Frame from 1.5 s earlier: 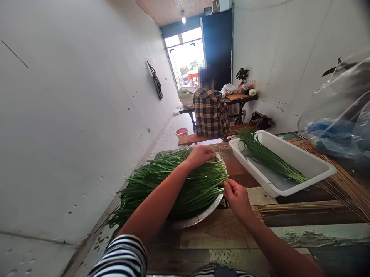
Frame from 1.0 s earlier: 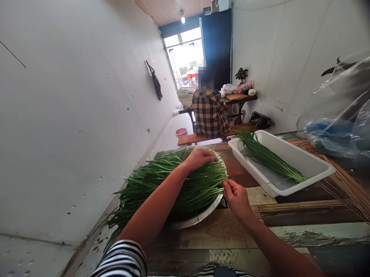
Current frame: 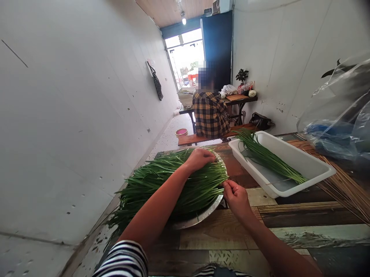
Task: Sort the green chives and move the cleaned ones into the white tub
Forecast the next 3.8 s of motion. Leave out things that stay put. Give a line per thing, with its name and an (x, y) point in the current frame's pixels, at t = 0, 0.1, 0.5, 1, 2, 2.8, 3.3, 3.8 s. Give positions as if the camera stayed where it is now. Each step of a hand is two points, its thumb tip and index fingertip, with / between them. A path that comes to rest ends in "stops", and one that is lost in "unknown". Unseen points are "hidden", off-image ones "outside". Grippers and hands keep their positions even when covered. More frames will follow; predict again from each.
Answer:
bunch of green chives on a skewer: (195, 180) (195, 180) (195, 180) (195, 180) (193, 179) (193, 180) (192, 189) (179, 149)
left hand: (215, 159)/(216, 159) (214, 159)/(216, 159) (215, 159)/(216, 160) (215, 159)/(217, 160) (213, 163)/(214, 163) (215, 166)/(203, 168) (206, 171)/(197, 149) (174, 178)/(171, 164)
right hand: (223, 183)/(222, 191) (223, 183)/(222, 191) (223, 182)/(222, 191) (223, 183)/(222, 191) (224, 182)/(218, 182) (222, 183)/(216, 184) (221, 175)/(219, 180) (199, 106)/(200, 117)

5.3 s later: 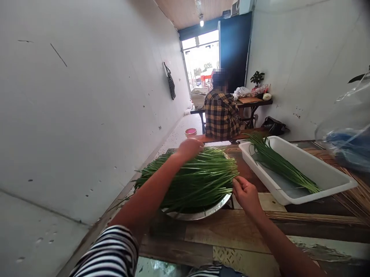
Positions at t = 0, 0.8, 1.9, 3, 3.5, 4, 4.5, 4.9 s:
left hand: (207, 149)/(206, 148) (224, 155)/(225, 154) (223, 155)/(224, 157) (223, 155)/(225, 155) (222, 155)/(225, 155) (223, 155)/(225, 155) (224, 158)/(227, 159) (217, 151)/(220, 152)
right hand: (232, 180)/(230, 187) (234, 181)/(235, 192) stops

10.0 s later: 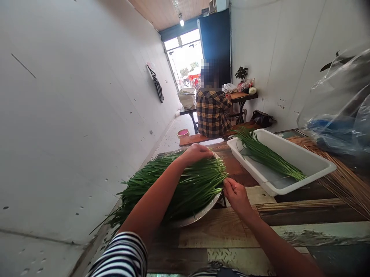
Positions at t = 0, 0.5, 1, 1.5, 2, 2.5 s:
bunch of green chives on a skewer: (195, 178) (192, 181) (182, 168) (179, 179) (256, 132) (266, 153)
left hand: (214, 155)/(213, 157) (211, 178)/(206, 144) (196, 177)/(165, 149) unknown
right hand: (224, 180)/(226, 191) (219, 175)/(219, 185) (188, 195)/(185, 186) (213, 229)/(200, 221) (283, 171)/(283, 159) (283, 194)/(277, 179)

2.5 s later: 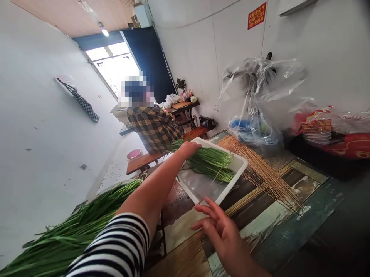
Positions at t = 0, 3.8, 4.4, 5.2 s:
bunch of green chives on a skewer: (205, 159) (200, 168) stops
thin bamboo skewer: hidden hidden (202, 238) (175, 205)
left hand: (195, 147)/(198, 148) outside outside outside

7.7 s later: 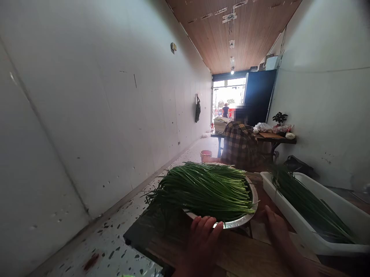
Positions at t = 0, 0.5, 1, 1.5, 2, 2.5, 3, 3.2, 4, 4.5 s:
thin bamboo skewer: (272, 209) (264, 208) (264, 206) (271, 203) (266, 198) (256, 218) (251, 212) stops
left hand: (213, 235)/(222, 226) (216, 231)/(223, 226) (234, 219)/(232, 216) (239, 210)/(235, 209) (244, 207)/(239, 208) (236, 191)/(237, 190) (236, 189)/(236, 190) (236, 189)/(235, 191) (235, 189)/(236, 189) (235, 189)/(235, 193)
right hand: (264, 206)/(263, 219) (260, 204)/(258, 206) (266, 206)/(263, 204) (271, 203)/(268, 202) (268, 205)/(266, 203) (256, 223)/(248, 210) (255, 221)/(247, 210) stops

